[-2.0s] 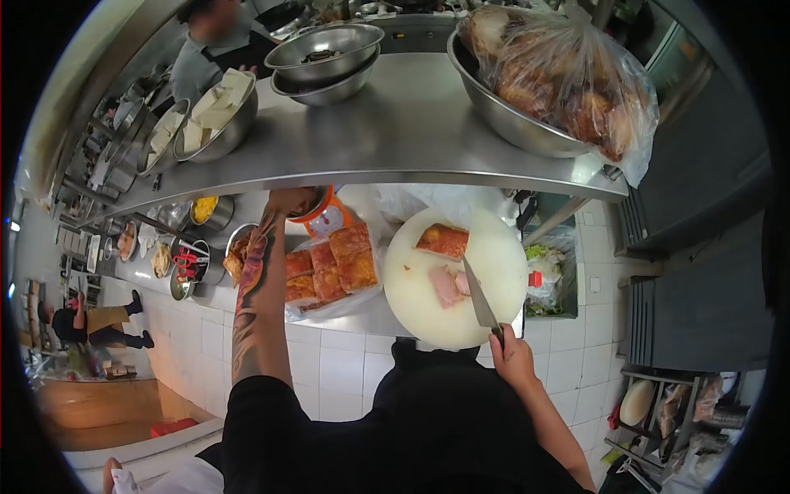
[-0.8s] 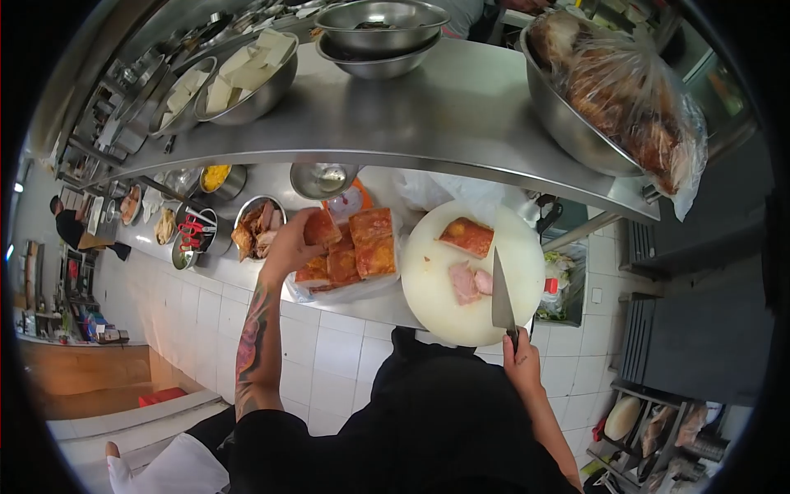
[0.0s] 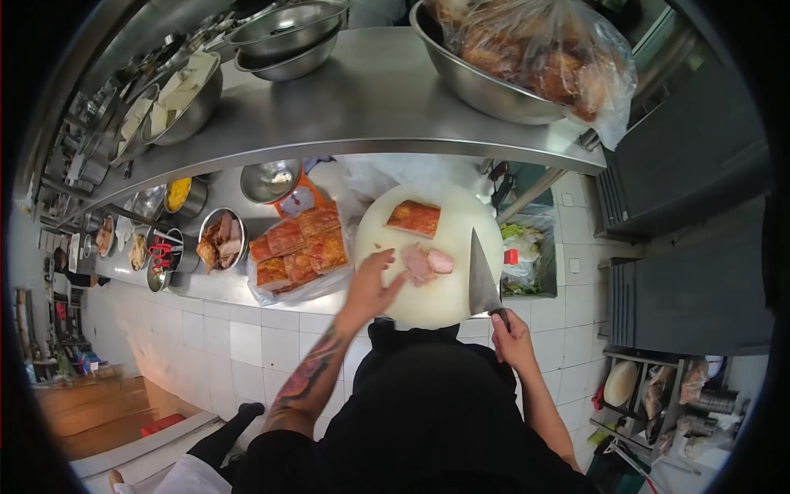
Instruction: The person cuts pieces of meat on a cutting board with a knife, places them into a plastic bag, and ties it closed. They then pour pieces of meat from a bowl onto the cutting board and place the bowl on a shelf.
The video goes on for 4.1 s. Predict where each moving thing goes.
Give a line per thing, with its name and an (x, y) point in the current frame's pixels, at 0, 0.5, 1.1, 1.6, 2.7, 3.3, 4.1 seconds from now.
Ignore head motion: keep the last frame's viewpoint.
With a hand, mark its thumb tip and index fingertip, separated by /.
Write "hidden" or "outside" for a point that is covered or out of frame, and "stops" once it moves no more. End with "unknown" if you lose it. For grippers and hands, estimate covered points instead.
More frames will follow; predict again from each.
kitchen knife with dark handle: (483, 284) (489, 290) (489, 291) (499, 309) (483, 276) (460, 276) (432, 248)
small pork belly block: (413, 219) (413, 219) (413, 219) (413, 219) (417, 242) (420, 262) (415, 262)
pink pork trimmings: (426, 263) (439, 254) (218, 233) (222, 231) hidden hidden hidden
left hand: (401, 273)/(389, 246) (450, 273)/(458, 261) (223, 233)/(210, 223) (238, 229)/(230, 219) (419, 260)/(406, 233) (426, 272)/(405, 235) (431, 268)/(407, 244)
right hand: (494, 313)/(491, 313) (501, 315)/(492, 320) (499, 312)/(491, 317) (495, 316)/(489, 318) (493, 304)/(490, 303) (474, 310)/(479, 296) (451, 282)/(459, 277)

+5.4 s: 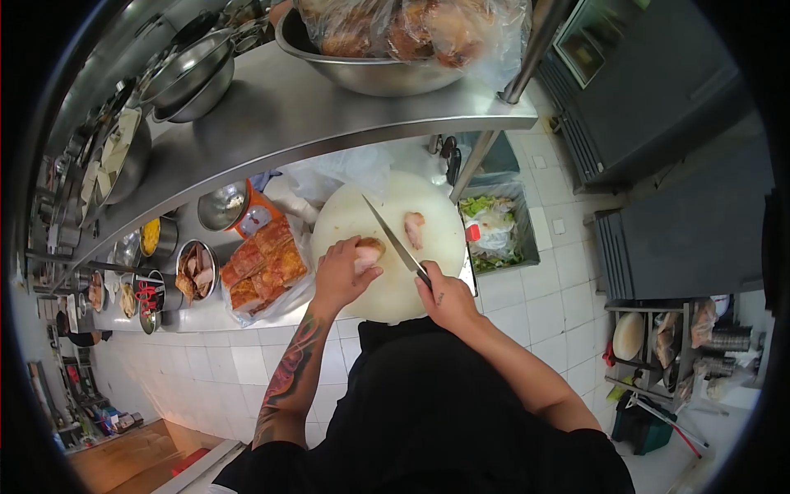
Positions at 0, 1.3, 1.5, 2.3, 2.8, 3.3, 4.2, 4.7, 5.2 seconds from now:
kitchen knife with dark handle: (400, 247) (377, 248) (388, 251) (409, 267) (410, 264) (407, 265) (407, 264) (397, 276) (375, 249)
left hand: (375, 263)/(359, 235) (371, 263)/(359, 239) (364, 266)/(352, 236) (230, 190)/(224, 184) (239, 196)/(229, 186) (234, 193)/(226, 184) (357, 250)/(352, 237) (364, 254)/(343, 241) (363, 255)/(343, 243)
right hand: (420, 280)/(426, 267) (402, 273)/(407, 269) (406, 273)/(415, 271) (425, 289)/(436, 283) (426, 290)/(436, 281) (424, 291)/(433, 281) (429, 296)/(432, 278) (422, 307)/(429, 295) (395, 281)/(400, 275)

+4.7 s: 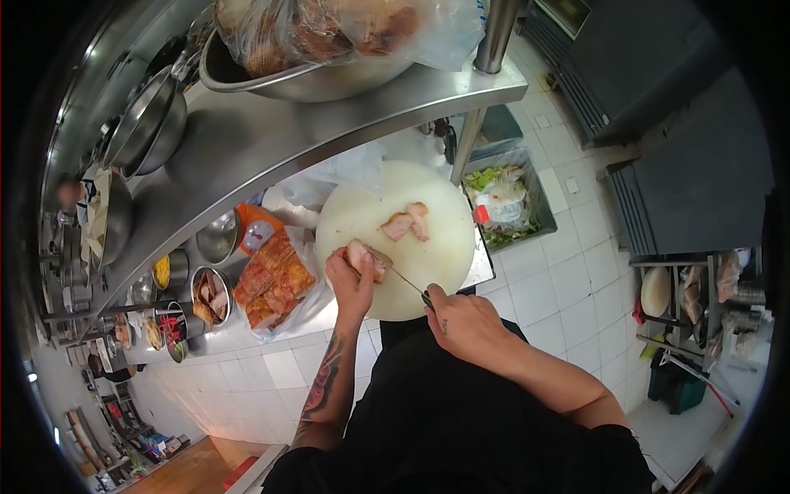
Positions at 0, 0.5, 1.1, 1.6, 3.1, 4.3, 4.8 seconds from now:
kitchen knife with dark handle: (402, 278) (375, 253) (366, 248) (407, 251) (409, 252) (462, 251) (439, 258)
small pork belly block: (367, 261) (362, 260) (366, 259) (254, 247) (196, 258) (235, 295) (235, 295)
left hand: (369, 255)/(346, 245) (369, 256)/(347, 246) (373, 259)/(350, 249) (262, 249)/(242, 233) (203, 261)/(185, 245) (424, 238)/(392, 209) (422, 227)/(416, 212)
right hand: (433, 307)/(439, 293) (402, 283)/(406, 275) (403, 272)/(405, 265) (434, 281)/(438, 266) (432, 281)/(438, 264) (480, 273)/(474, 278) (438, 274)/(439, 280)

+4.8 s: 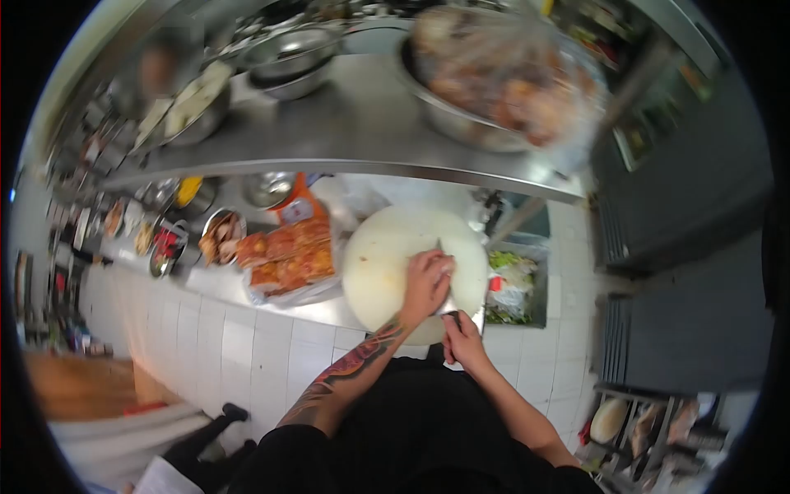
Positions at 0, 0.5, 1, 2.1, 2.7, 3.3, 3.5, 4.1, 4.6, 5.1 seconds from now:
kitchen knife with dark handle: (449, 303) (274, 284) (308, 271) (451, 297) (457, 300) (450, 299) (454, 301) (459, 307) (455, 301) (455, 300)
pink pork trimmings: (438, 266) (262, 256) (221, 235) (221, 246) stops
left hand: (448, 272)/(450, 257) (266, 256)/(259, 241) (227, 239)/(217, 224) (385, 204)/(388, 197) unknown
right hand: (443, 315)/(441, 321) (287, 296)/(295, 300) (331, 301)/(334, 301) (461, 330)/(467, 316) (455, 333)/(466, 322) (448, 336)/(461, 324) (449, 337)/(462, 326) (454, 337)/(466, 327) stops

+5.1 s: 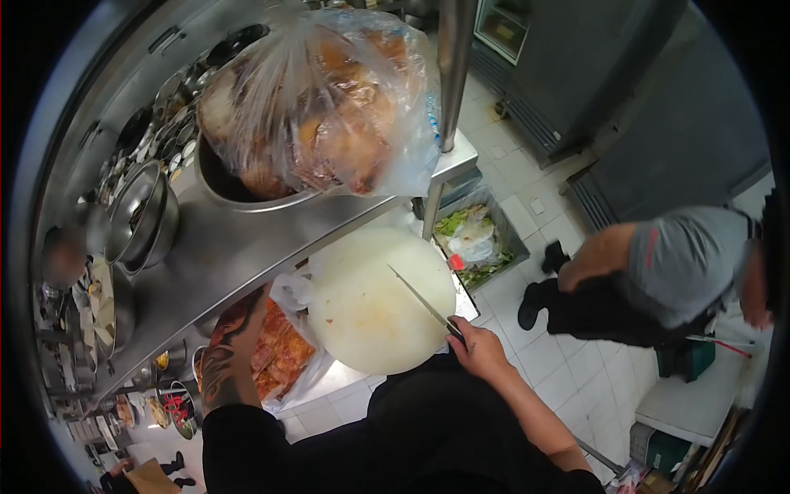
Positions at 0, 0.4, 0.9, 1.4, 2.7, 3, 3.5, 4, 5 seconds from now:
kitchen knife with dark handle: (427, 306) (405, 292) (440, 324) (440, 324) (440, 324) (408, 308) (440, 312) (350, 356) (302, 347)
white plastic bag: hidden hidden (360, 287) (471, 266) (442, 185) hidden hidden hidden hidden
large pork belly slab: hidden hidden (364, 311) (394, 274) (322, 347) (319, 318) (369, 305) (373, 308) (366, 312)
right hand: (450, 335)/(452, 316) (428, 326)/(425, 301) (418, 263)/(417, 257) (541, 235)/(535, 230) (475, 204)/(472, 208) (425, 326)/(418, 298) (466, 313)/(463, 290) (411, 338)/(403, 312) (388, 326)/(389, 311)

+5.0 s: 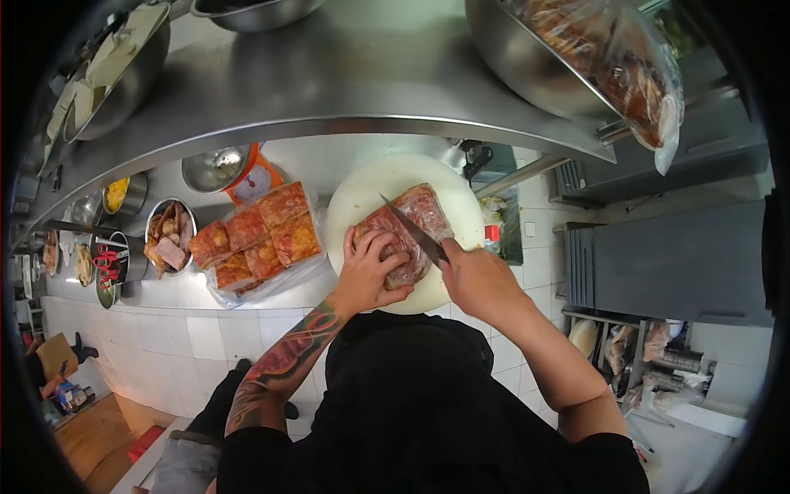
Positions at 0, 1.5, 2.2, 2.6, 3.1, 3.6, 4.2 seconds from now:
kitchen knife with dark handle: (420, 236) (441, 258) (476, 264) (489, 267) (461, 282) (419, 277) (383, 243)
large pork belly slab: (401, 237) (401, 227) (392, 260) (410, 240) (389, 246) (390, 246) (387, 238)
left hand: (409, 287)/(404, 258) (407, 275)/(398, 251) (376, 289)/(405, 233) (406, 270)/(415, 208) (370, 264)/(360, 226) (381, 265)/(384, 250) (386, 266)/(382, 249)
right hand: (442, 260)/(446, 246) (443, 271)/(450, 268) (463, 275)/(469, 269) (479, 286)/(480, 274) (458, 297)/(459, 275) (442, 300)/(445, 287) (409, 266)/(422, 261)

